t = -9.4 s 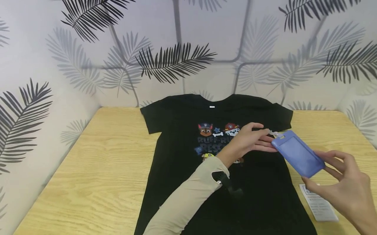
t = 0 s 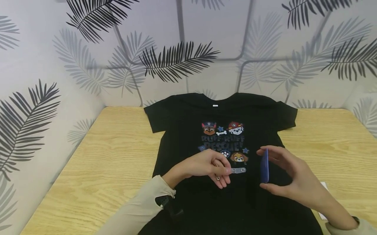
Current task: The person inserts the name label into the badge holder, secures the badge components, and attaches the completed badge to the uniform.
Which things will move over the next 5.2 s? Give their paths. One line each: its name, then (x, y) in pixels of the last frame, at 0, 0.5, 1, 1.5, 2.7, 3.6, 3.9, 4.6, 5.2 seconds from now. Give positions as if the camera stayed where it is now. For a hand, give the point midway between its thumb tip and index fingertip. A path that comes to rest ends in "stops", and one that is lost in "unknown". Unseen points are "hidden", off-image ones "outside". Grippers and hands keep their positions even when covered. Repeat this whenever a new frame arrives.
blue plastic badge holder: (265, 166) (271, 164) (281, 163) (279, 164) (276, 165) (268, 166) (251, 165) (238, 171) (237, 176)
metal badge clip with clear strap: (237, 170) (246, 177) (249, 174) (248, 170) (249, 163) hidden hidden hidden hidden
left hand: (228, 169) (236, 175) (241, 171) (239, 167) (240, 159) (239, 164) (228, 162) (217, 163) (218, 166)
right hand: (256, 163) (265, 158) (276, 157) (274, 159) (272, 160) (265, 159) (264, 158) (255, 162) (254, 167)

